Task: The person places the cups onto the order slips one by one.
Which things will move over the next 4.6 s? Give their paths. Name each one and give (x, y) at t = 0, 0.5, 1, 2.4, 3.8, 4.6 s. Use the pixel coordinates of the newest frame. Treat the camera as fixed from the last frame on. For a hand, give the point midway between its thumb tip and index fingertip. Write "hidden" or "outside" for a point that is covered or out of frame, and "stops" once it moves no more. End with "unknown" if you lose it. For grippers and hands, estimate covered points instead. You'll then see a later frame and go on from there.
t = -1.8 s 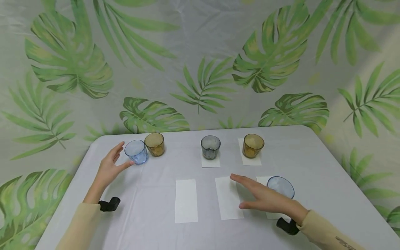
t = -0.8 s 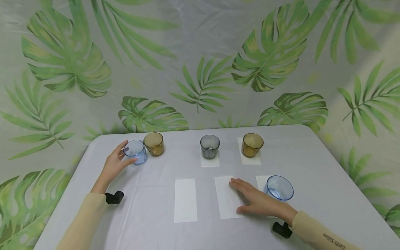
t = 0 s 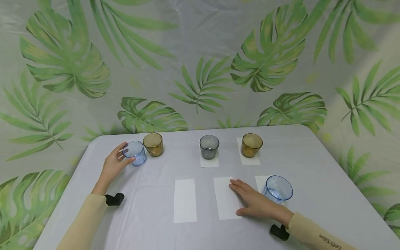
blue translucent cup: (134, 153) (132, 155) (135, 156) (178, 168) (216, 185) (229, 192)
left hand: (135, 149) (132, 151) (134, 152) (178, 164) (215, 180) (227, 187)

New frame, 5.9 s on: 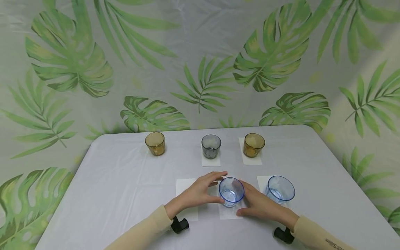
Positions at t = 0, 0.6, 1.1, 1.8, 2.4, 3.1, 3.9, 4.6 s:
left hand: (228, 185) (204, 172) (177, 164) (152, 160) (147, 151) (149, 146) (155, 142) (156, 141)

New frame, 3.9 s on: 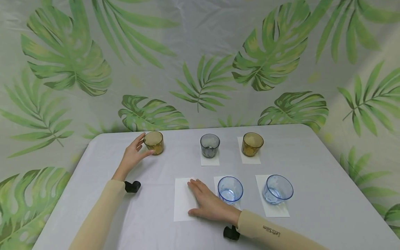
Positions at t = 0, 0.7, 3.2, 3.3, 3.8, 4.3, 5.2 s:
amber translucent cup: (154, 143) (154, 143) (159, 152) (160, 153) (163, 158) (166, 166) (178, 182)
left hand: (153, 141) (155, 140) (160, 149) (161, 150) (164, 155) (167, 163) (179, 179)

